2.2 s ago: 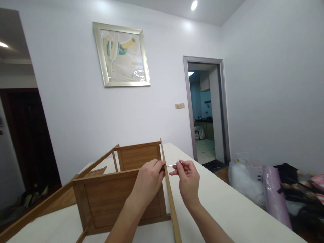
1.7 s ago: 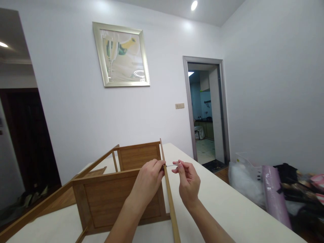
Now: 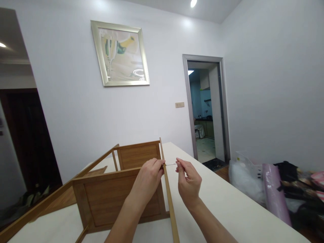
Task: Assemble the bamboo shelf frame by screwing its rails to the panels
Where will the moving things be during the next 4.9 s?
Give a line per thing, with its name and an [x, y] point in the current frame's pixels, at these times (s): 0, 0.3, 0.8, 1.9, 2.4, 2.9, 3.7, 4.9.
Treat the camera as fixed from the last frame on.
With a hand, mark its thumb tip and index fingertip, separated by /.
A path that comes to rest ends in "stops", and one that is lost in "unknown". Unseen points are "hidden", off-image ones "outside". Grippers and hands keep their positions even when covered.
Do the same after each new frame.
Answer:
right hand: [180, 164]/[176, 159] [179, 161]/[179, 155] [179, 160]/[178, 157] [178, 162]/[176, 163] [178, 163]/[179, 172] [177, 161]/[180, 172] [175, 165]/[176, 163] [177, 165]/[174, 161]

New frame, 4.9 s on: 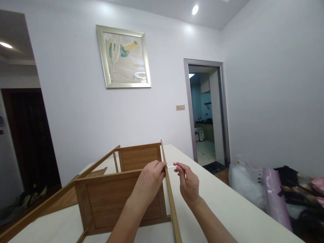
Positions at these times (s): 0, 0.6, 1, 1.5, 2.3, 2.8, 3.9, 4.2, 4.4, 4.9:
left hand: [162, 170]/[168, 165] [162, 170]/[168, 165] [162, 170]/[167, 167] [162, 170]/[166, 172] stops
right hand: [179, 168]/[176, 164] [178, 162]/[176, 167] [183, 164]/[176, 165] [182, 163]/[177, 167] [180, 159]/[178, 171] [179, 160]/[178, 159] [179, 165]/[178, 161] stops

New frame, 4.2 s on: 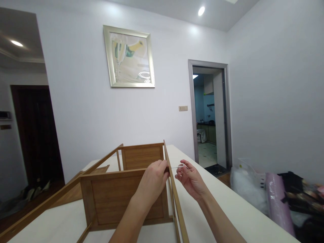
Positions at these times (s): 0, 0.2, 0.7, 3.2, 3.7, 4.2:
bamboo shelf frame with panels: [126, 196] [125, 196] [126, 197] [141, 185] hidden hidden
silver hex key: [178, 167] [178, 167] [178, 167] [168, 239] [168, 239] hidden
right hand: [182, 167]/[182, 161] [183, 167]/[182, 162] [183, 166]/[182, 162] [176, 219]/[175, 222] unknown

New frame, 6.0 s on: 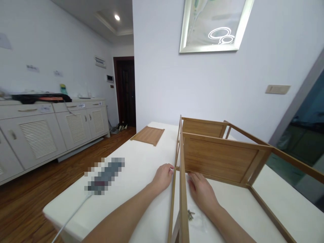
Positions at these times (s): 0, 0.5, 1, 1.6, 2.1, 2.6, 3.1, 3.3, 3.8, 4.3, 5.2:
small metal screw: [174, 169] hidden hidden hidden hidden [175, 169] [174, 168] [174, 169] [175, 164] [176, 160] [177, 165]
left hand: [170, 171]/[174, 170] [172, 175]/[177, 181] [172, 171]/[174, 170] [171, 167]/[171, 168] [171, 167]/[172, 169] [173, 168]/[175, 167] [172, 168]/[174, 168] [172, 168]/[175, 170] [172, 168]/[174, 170] [174, 162]/[172, 163] [177, 163]/[174, 165]
right hand: [192, 179]/[188, 176] [191, 179]/[188, 174] [192, 180]/[189, 171] [191, 180]/[189, 172] [192, 183]/[186, 170] [192, 180]/[188, 169] [192, 182]/[187, 169] [193, 185]/[184, 170] [189, 182]/[180, 168] [192, 179]/[187, 172] [194, 178]/[189, 174]

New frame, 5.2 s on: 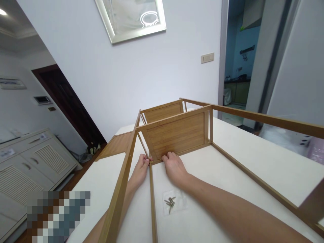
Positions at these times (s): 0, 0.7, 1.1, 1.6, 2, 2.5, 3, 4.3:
small metal screw: [149, 159] [151, 161] [145, 166] [149, 167] [150, 165] [150, 165] hidden hidden
left hand: [148, 158]/[148, 160] [149, 158]/[148, 161] [145, 167]/[146, 167] [148, 167]/[151, 169] stops

